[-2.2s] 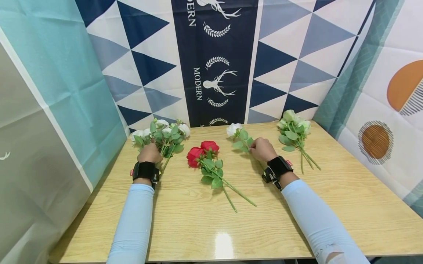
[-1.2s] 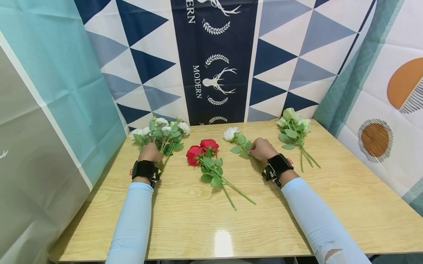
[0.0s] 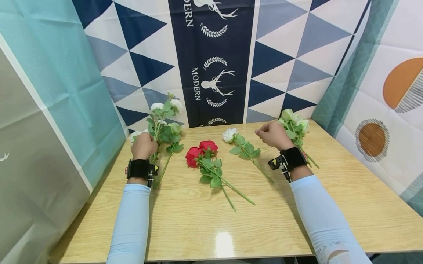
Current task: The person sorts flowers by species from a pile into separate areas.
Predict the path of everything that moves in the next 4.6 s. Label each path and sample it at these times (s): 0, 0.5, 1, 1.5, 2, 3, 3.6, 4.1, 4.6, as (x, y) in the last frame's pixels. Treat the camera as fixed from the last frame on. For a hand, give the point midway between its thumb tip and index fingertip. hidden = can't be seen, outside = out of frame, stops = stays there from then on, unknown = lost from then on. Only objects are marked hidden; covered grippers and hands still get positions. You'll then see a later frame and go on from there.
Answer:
white two-bloom flower spray with bud: (159, 123) (160, 106) (185, 101) (212, 105) (228, 111) (225, 128) (226, 115) (223, 108) (230, 103)
left hand: (157, 143) (166, 128) (191, 126) (218, 136) (234, 144) (234, 144) (235, 149) (233, 143) (235, 140)
right hand: (264, 133) (260, 125) (243, 130) (230, 133) (233, 128) (230, 132) (235, 133) stops

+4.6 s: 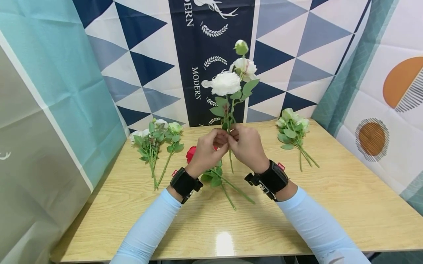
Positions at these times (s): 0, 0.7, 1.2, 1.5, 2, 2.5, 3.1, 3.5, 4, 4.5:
white two-bloom flower spray with bud: (231, 103) (235, 104) (238, 127) (242, 134) (244, 139) stops
pale green rose: (173, 146) (173, 146) (173, 146) (173, 146) (173, 146) (173, 146) (173, 146) (173, 146) (171, 142) (173, 126)
left hand: (235, 139) (193, 119) (177, 122) (175, 129) (170, 143) (171, 153) (176, 160) (175, 162) (173, 158) (171, 146)
right hand: (234, 133) (250, 119) (255, 132) (257, 136) (258, 141) (259, 144) (260, 147) (263, 141) (261, 131) (254, 126)

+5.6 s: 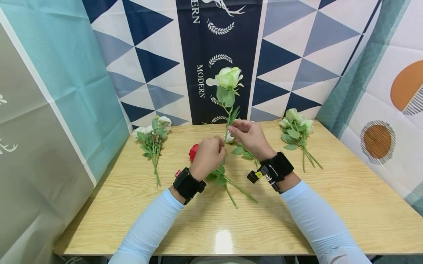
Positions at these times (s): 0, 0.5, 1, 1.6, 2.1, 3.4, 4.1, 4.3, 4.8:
pale green rose: (229, 109) (233, 107) (225, 121) (221, 125) (228, 107) (259, 80) (295, 105) (296, 116) (294, 133)
left hand: (229, 148) (239, 147) (237, 148) (239, 150) (245, 147) (197, 121) (167, 140) (166, 144) (165, 151)
right hand: (236, 127) (239, 126) (235, 135) (235, 136) (240, 127) (276, 110) (318, 124) (321, 133) (325, 147)

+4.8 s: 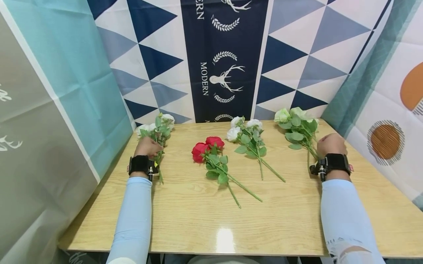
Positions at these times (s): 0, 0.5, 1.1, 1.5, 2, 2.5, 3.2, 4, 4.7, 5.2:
single white rose: (144, 133) (144, 133) (144, 133) (148, 137) (147, 138) (148, 139) (146, 131) (167, 112) (206, 108) (232, 119)
left hand: (168, 149) (166, 152) (168, 153) (164, 152) (163, 151) (160, 152) (154, 142) (173, 125) (207, 127) (230, 140)
right hand: (330, 147) (328, 150) (322, 145) (322, 134) (316, 125) (313, 124) (305, 117) (279, 115) (259, 121) (247, 128)

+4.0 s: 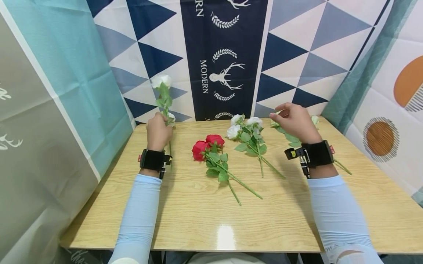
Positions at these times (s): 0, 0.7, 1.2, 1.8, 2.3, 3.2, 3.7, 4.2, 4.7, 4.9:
single white rose: (165, 108) (202, 105) (227, 114) (235, 123) (238, 119) (237, 129) (236, 119) (224, 114) (226, 110) (238, 103)
left hand: (173, 123) (207, 125) (230, 138) (243, 146) (242, 143) (224, 141) (235, 140) (231, 133) (224, 125) (211, 121)
right hand: (279, 113) (259, 119) (247, 126) (244, 131) (245, 131) (240, 136) (241, 128) (229, 149) (231, 144) (241, 137)

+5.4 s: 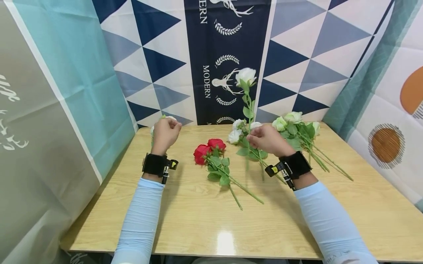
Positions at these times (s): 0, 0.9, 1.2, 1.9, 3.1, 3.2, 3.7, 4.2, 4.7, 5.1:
single white rose: (249, 114) (244, 136) (242, 134) (244, 129) (244, 129) (244, 129) (244, 129) (244, 129) (244, 129) hidden
white two-bloom flower spray with bud: (163, 135) (163, 135) (163, 135) (160, 135) (153, 122) (152, 120) (157, 104) (190, 104) (232, 116) (236, 115)
left hand: (187, 125) (167, 146) (165, 150) (165, 154) (158, 145) (157, 144) (159, 129) (192, 127) (231, 146) (241, 149)
right hand: (256, 140) (257, 150) (255, 153) (257, 148) (259, 135) (259, 135) (257, 131) (247, 130) (239, 130) (242, 130)

